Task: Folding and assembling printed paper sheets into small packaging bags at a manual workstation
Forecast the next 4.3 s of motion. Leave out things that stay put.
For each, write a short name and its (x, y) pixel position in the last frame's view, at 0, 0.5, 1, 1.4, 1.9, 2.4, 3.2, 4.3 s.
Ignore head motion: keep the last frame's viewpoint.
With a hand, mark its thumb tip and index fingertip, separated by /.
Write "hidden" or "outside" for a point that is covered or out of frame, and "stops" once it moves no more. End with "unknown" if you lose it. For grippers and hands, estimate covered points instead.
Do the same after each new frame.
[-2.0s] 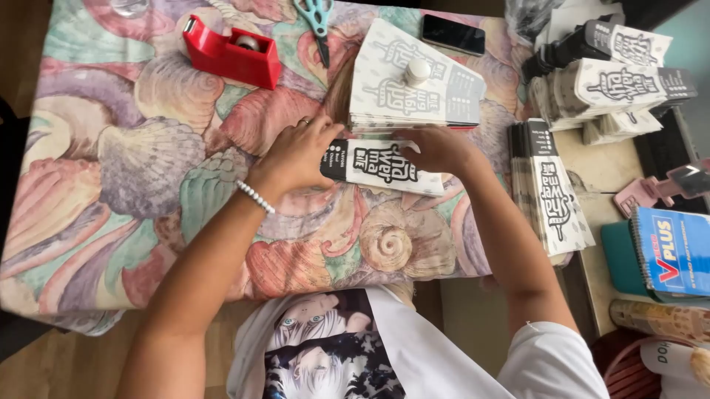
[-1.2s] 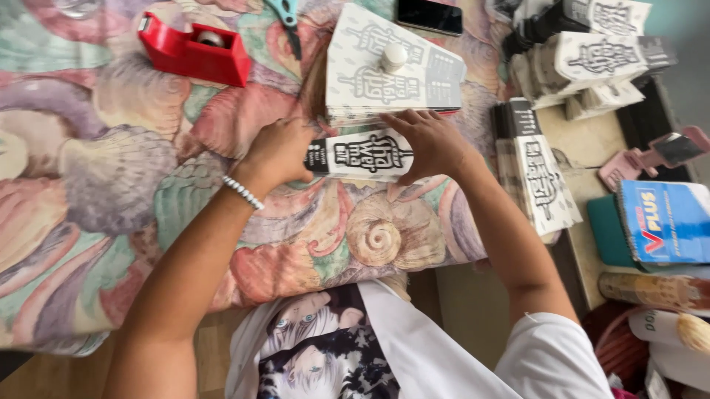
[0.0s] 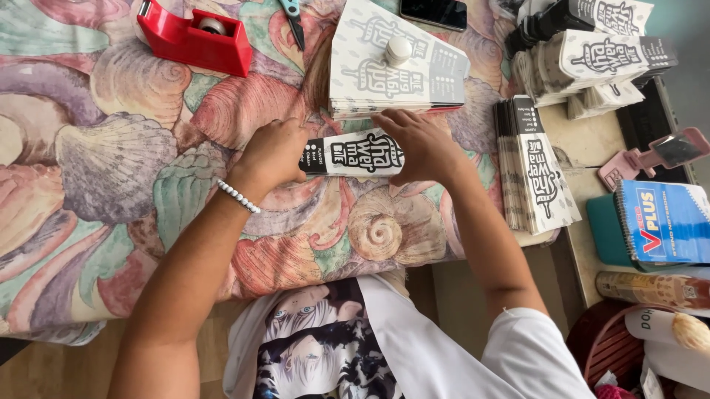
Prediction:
left hand: (298, 181)/(298, 149) (299, 181)/(298, 151) (301, 180)/(298, 151) (338, 171)/(330, 136) (338, 172)/(326, 137) (341, 178)/(323, 138) (336, 174)/(324, 138) (322, 177)/(310, 138)
right hand: (394, 187)/(371, 116) (392, 184)/(369, 125) (337, 182)/(336, 137) (341, 181)/(337, 138) (402, 192)/(400, 131) (403, 186)/(393, 125) (412, 173)/(403, 174) (410, 180)/(407, 175)

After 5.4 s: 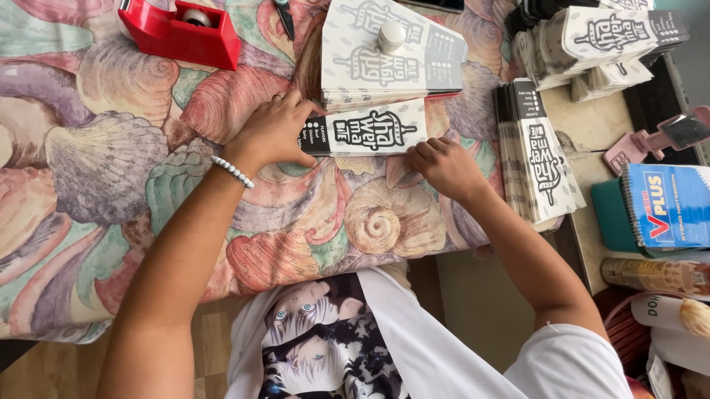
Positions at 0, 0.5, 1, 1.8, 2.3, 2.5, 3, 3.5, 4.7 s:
folded printed paper sheet: (544, 152) (544, 152) (544, 152) (544, 152) (544, 152) (544, 152) (544, 152) (538, 144) (347, 223)
left hand: (311, 165)/(311, 114) (308, 160)/(305, 124) (318, 168)/(311, 134) (322, 162)/(320, 142) (322, 164)/(318, 133) (322, 164)/(319, 133) (322, 163)/(324, 111) (327, 173)/(319, 119) (290, 224)/(296, 216)
right hand: (410, 156)/(417, 158) (415, 155)/(413, 161) (415, 156)/(384, 148) (416, 155)/(391, 112) (420, 157)/(393, 107) (439, 156)/(419, 106) (521, 169)/(552, 153) (535, 168)/(534, 167) (388, 238)/(395, 201)

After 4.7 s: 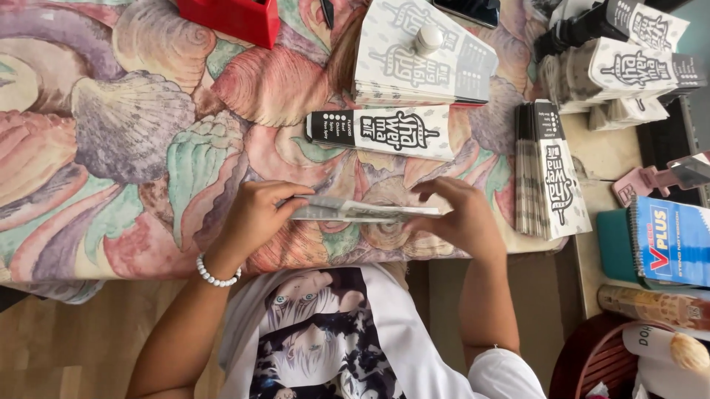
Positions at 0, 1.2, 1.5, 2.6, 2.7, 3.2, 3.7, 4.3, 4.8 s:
folded printed paper sheet: (364, 209) (454, 213) (402, 216) (358, 208) (358, 208) (358, 208) hidden hidden hidden
folded printed paper sheet: (560, 172) (560, 172) (560, 172) (560, 172) (557, 158) (487, 169) (393, 208) (378, 208) (455, 211)
left hand: (306, 203)/(313, 196) (310, 229)/(300, 176) (311, 202)/(312, 196) (342, 223)/(362, 195) (333, 223)/(361, 196) (369, 220)/(368, 167) (333, 192)/(338, 188) (318, 200)/(306, 184) (308, 228)/(303, 198)
right hand: (403, 229)/(414, 193) (510, 205)/(512, 204) (461, 196)/(469, 191) (530, 187)/(570, 181) (538, 187)/(555, 181) (505, 192)/(512, 186) (457, 219)/(470, 166) (446, 195)/(459, 189) (527, 199)/(534, 196)

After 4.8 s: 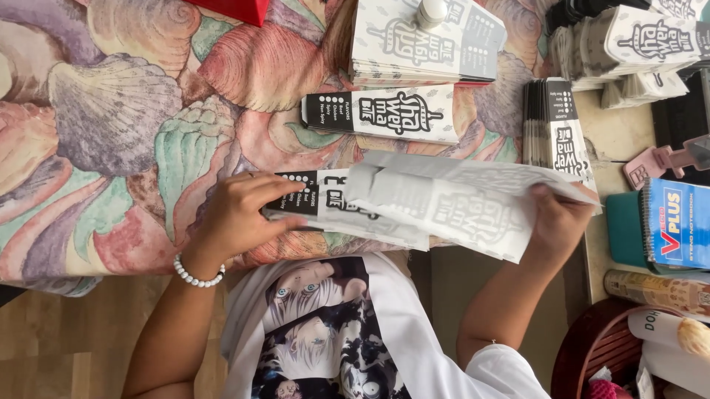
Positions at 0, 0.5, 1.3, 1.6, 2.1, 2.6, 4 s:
folded printed paper sheet: (460, 199) (487, 167) (364, 204) (364, 204) (364, 204) hidden hidden
folded printed paper sheet: (567, 139) (567, 139) (567, 139) (587, 150) (498, 166) (392, 213) (457, 191)
left hand: (307, 219)/(301, 189) (286, 188)/(306, 191) (344, 218)/(354, 180) (345, 221)/(344, 186) (350, 207)/(334, 148) (327, 181)/(331, 177) (292, 188)/(307, 190)
right hand: (536, 185)/(543, 181) (553, 166)/(561, 165) (533, 180)/(560, 169) (558, 186)/(558, 206) (500, 184)/(516, 185) (474, 219)/(483, 147) (549, 182)/(558, 187)

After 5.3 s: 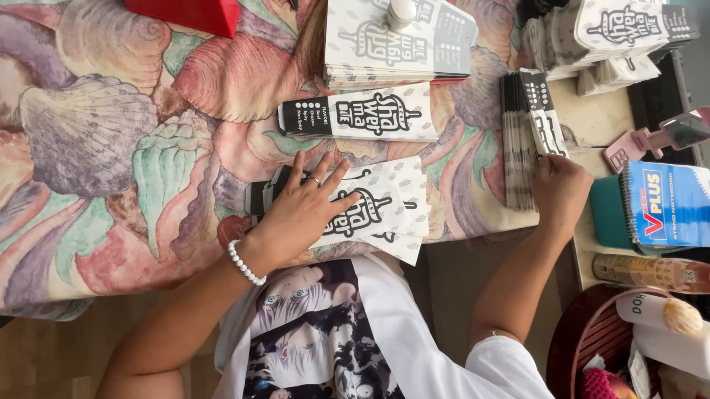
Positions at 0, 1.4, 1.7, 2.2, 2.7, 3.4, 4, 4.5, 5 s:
folded printed paper sheet: (547, 131) (377, 204) (478, 193) (400, 205) (369, 191) (349, 207) (349, 207) hidden hidden
folded printed paper sheet: hidden (541, 141) (541, 141) (541, 141) (541, 141) (548, 133) (549, 133) (378, 211) (374, 200)
left hand: (318, 204)/(359, 196) (307, 196)/(294, 180) (284, 218)/(294, 220) (295, 205)/(302, 200) (259, 218)/(288, 223) (341, 219)/(343, 191) (345, 231)/(347, 184) (325, 208)/(327, 202) (293, 195)/(298, 180)
right hand: (552, 165)/(550, 185) (449, 175)/(460, 170) (537, 169)/(547, 166) (494, 178)/(504, 166) (417, 211)/(418, 199) (523, 180)/(535, 173) (549, 168)/(557, 176) (422, 203)/(436, 200) (442, 173)/(456, 163)

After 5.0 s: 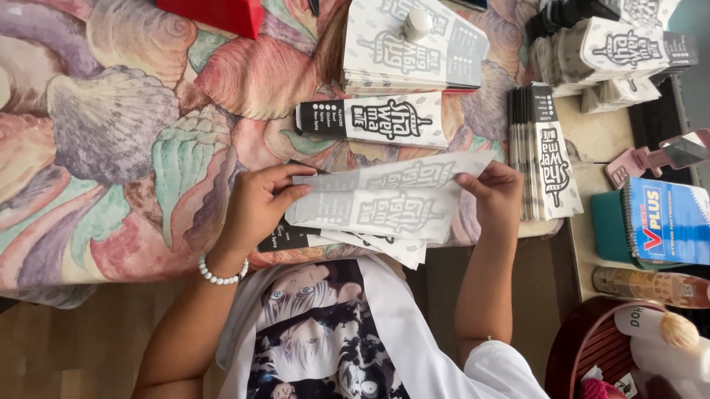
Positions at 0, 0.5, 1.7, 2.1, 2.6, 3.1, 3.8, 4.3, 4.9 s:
folded printed paper sheet: (388, 196) (468, 194) (371, 182) (355, 204) (355, 204) (355, 204) hidden hidden hidden
folded printed paper sheet: (554, 153) (554, 153) (554, 153) (554, 153) (551, 143) (448, 163) (389, 182) (493, 178) (439, 179)
left hand: (308, 190)/(313, 174) (283, 195)/(297, 186) (243, 180)/(279, 178) (344, 212)/(355, 185) (338, 213)/(355, 191) (362, 206)/(340, 136) (303, 177)/(306, 151) (271, 191)/(292, 186) (303, 190)/(306, 181)
right hand: (451, 177)/(464, 168) (540, 189)/(547, 186) (439, 198)/(427, 191) (485, 189)/(506, 152) (543, 175)/(539, 168) (486, 190)/(502, 182) (453, 171)/(469, 160) (560, 171)/(569, 164) (516, 171)/(514, 172)

